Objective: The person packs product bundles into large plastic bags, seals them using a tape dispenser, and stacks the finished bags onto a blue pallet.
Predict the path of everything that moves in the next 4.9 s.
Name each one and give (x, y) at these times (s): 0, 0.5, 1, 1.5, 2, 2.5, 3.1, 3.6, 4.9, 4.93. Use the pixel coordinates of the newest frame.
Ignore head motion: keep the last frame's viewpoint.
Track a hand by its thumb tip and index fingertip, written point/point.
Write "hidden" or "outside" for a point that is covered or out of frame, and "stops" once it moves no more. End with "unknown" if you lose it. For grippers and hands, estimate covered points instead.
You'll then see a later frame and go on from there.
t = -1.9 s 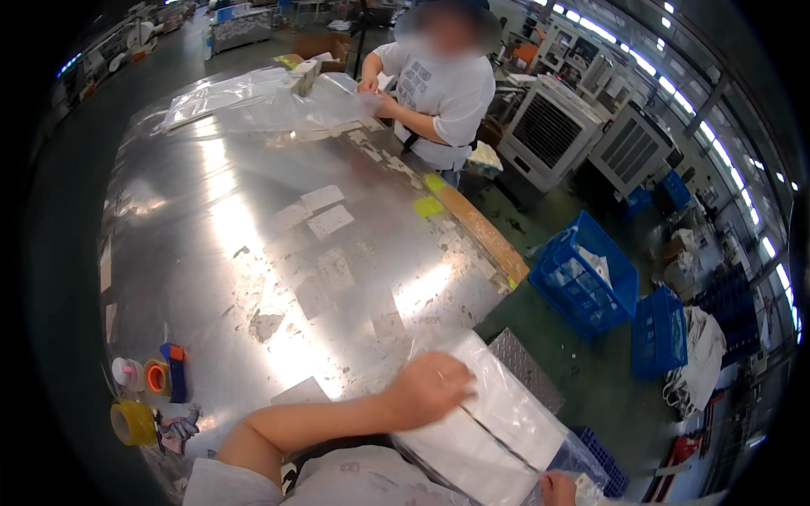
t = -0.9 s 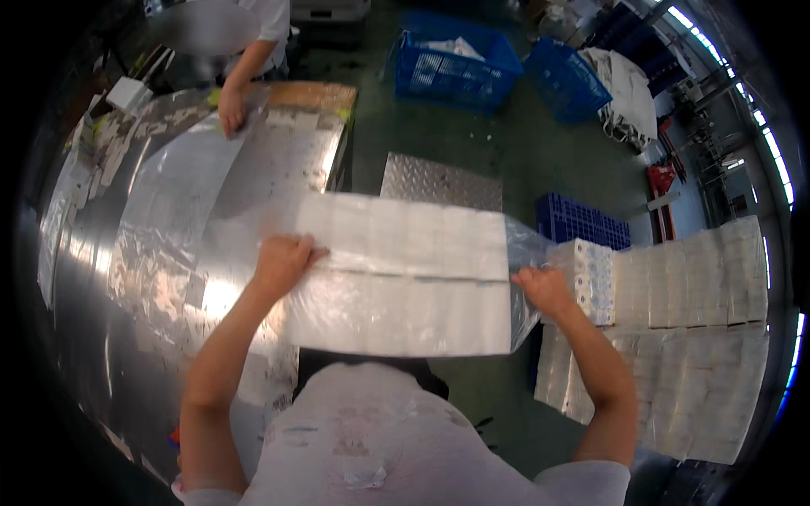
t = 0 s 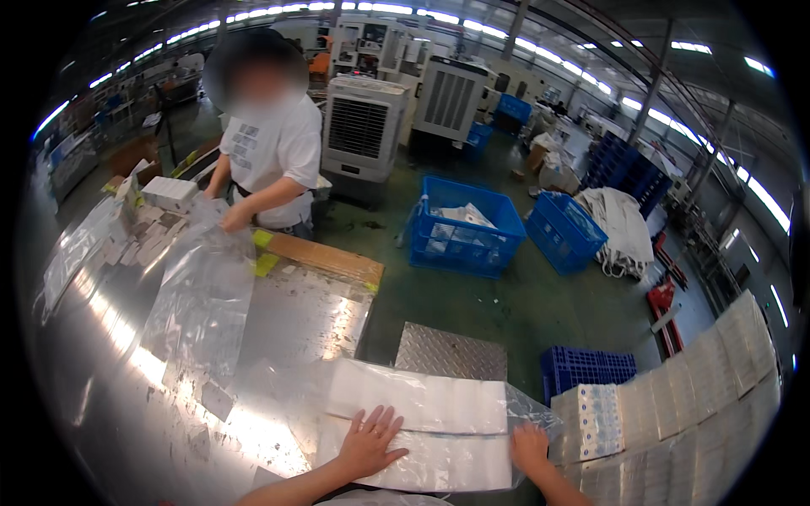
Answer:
clear plastic bag of white paper rolls: (424, 430) (331, 455) (300, 463) (300, 463) (355, 440) (390, 435) (414, 437) (410, 435) (407, 429) (407, 429)
left hand: (406, 452)/(399, 422) (413, 444)/(406, 414) (418, 441)/(409, 409) (350, 414)/(338, 384) (366, 448)/(362, 431) (346, 411)/(328, 385) (330, 405)/(342, 412) (333, 403)/(316, 392) (411, 423)/(394, 397) (411, 423)/(395, 397)
right hand: (510, 440)/(513, 438) (427, 434)/(421, 410) (428, 428)/(408, 412) (412, 427)/(388, 404) (414, 445)/(387, 421) (435, 421)/(438, 398) (511, 406)/(485, 411) (508, 400)/(505, 392) (425, 431)/(438, 399) (425, 431)/(437, 401)

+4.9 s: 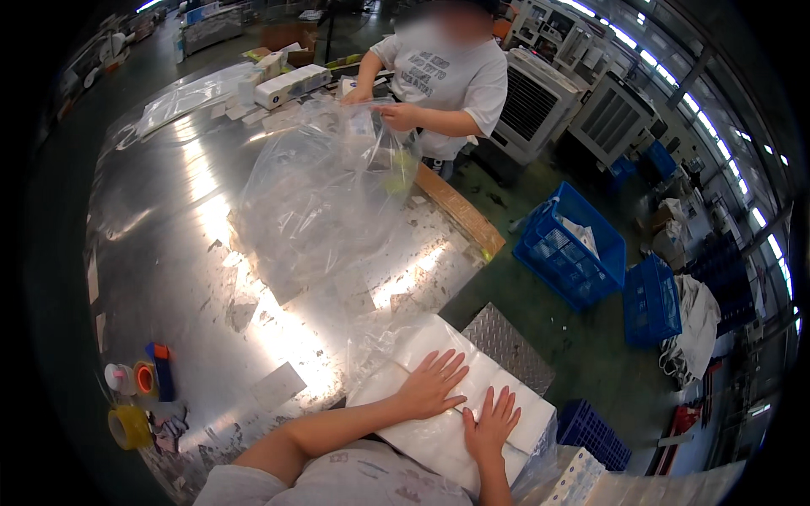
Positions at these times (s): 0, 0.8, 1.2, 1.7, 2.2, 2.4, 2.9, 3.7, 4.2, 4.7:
blue and orange tape dispenser: (156, 373) (156, 373) (156, 373) (156, 373) (156, 373) (156, 373) (159, 372) (242, 315) (467, 440) (499, 493)
left hand: (463, 399)/(465, 368) (463, 401)/(467, 370) (469, 399)/(470, 367) (472, 398)/(474, 365) (243, 370)/(221, 353) (181, 379)/(159, 371) (171, 388)/(153, 379) (255, 346)/(257, 324) (425, 453)/(431, 439) (428, 497)/(453, 478)
right hand: (465, 412)/(494, 391) (469, 407)/(497, 388) (482, 400)/(509, 379) (492, 389)/(517, 371) (494, 390)/(513, 375) (488, 392)/(508, 377) (482, 399)/(503, 380) (475, 393)/(498, 376) (422, 446)/(466, 416) (457, 485)/(508, 478)

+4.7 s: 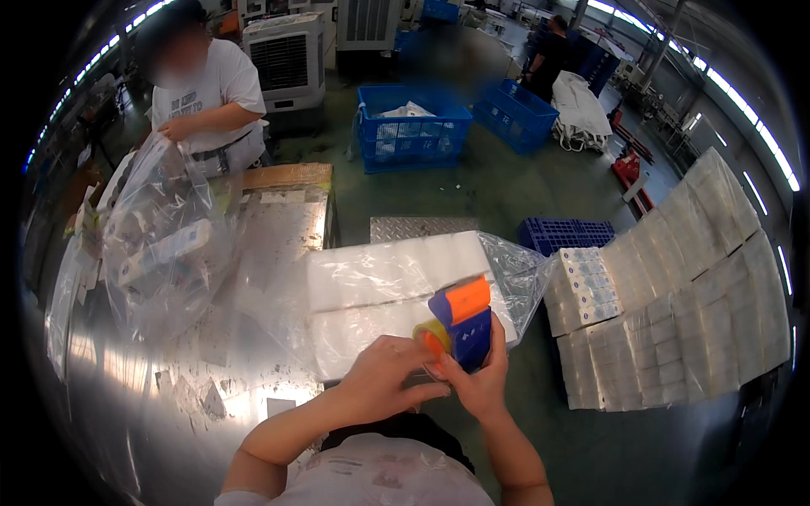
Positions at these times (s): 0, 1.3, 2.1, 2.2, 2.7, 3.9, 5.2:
blue and orange tape dispenser: (461, 324) (480, 348) (483, 352) (481, 352) (480, 355) (485, 425) hidden
left hand: (432, 386)/(427, 351) (416, 249)/(413, 242) (468, 284)/(454, 254) (471, 286)/(455, 253) (474, 288)/(456, 253) (472, 301)/(460, 260) (515, 343)/(510, 312)
right hand: (440, 354)/(479, 310) (465, 386)/(484, 352) (467, 378)/(497, 346) (467, 379)/(497, 346) (466, 381)/(498, 348) (472, 456)/(491, 427) (456, 394)/(461, 368)

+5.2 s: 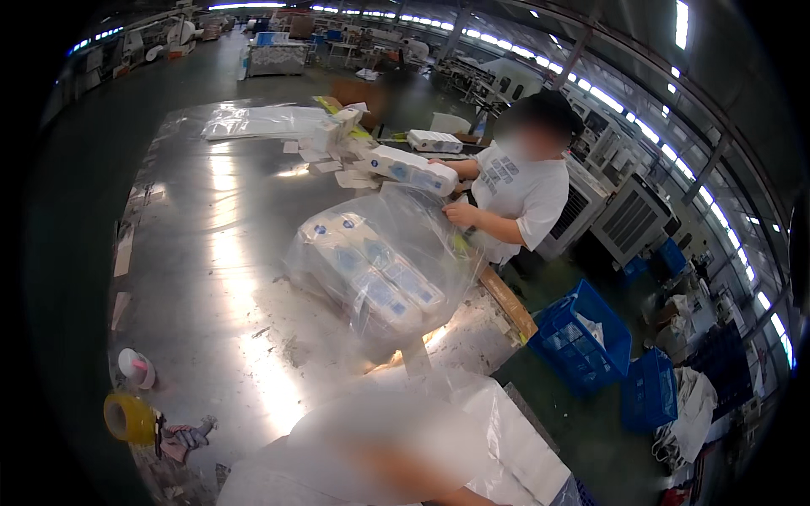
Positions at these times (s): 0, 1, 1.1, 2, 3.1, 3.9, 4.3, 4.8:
blue and orange tape dispenser: hidden outside outside (468, 502) (482, 486) hidden hidden hidden
left hand: outside (469, 496)/(461, 500) (471, 495)/(462, 498) (492, 470)/(480, 478) (526, 410)/(519, 400) (537, 446)/(524, 438) outside outside/(482, 496)
right hand: outside outside outside outside (460, 494)/(491, 488) outside outside (447, 499)/(442, 478)

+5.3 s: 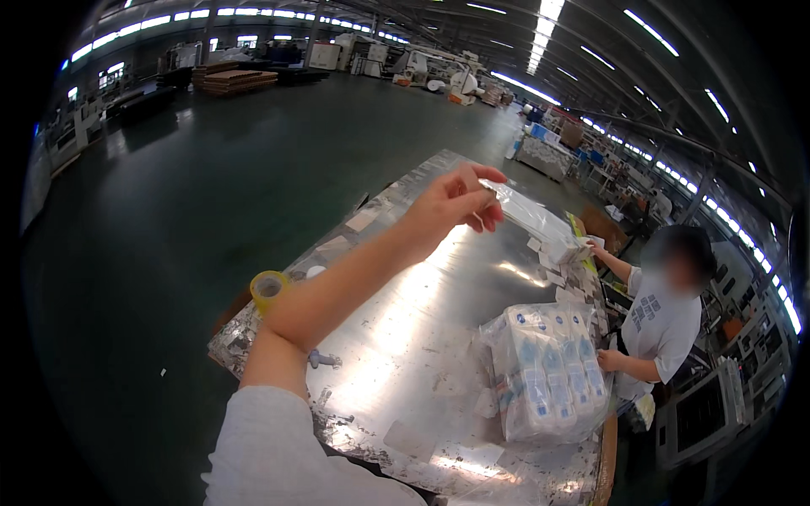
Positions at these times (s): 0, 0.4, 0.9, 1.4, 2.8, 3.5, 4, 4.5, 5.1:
left hand: (494, 211)/(503, 206) (464, 488)/(461, 476) (515, 497)/(520, 482) (512, 482)/(526, 482) outside (553, 505)/outside outside outside unknown

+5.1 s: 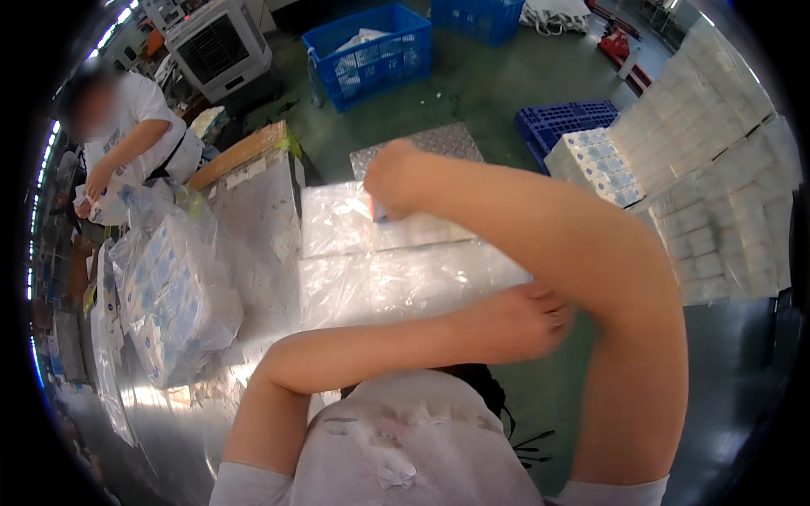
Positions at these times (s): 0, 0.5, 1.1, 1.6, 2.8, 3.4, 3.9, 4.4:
clear plastic bag of white paper rolls: (405, 250) (417, 254) (436, 245) (427, 251) (417, 244) (407, 248) (414, 242) (408, 246)
blue and orange tape dispenser: (380, 206) (420, 192) (524, 250) (593, 294) (551, 289) (561, 280) (543, 244) hidden
left hand: (539, 330)/(548, 317) (464, 277)/(444, 237) (493, 258)/(481, 227) (568, 217)/(548, 253) (300, 247)/(307, 267) (303, 272)/(317, 274) (419, 306)/(404, 266) (433, 320)/(442, 284)
right hand: (400, 207)/(393, 196) (476, 211)/(430, 178) (588, 253)/(589, 242) (592, 325)/(611, 283) (557, 311)/(552, 277) (562, 296)/(568, 271) (533, 256)/(552, 233) unknown

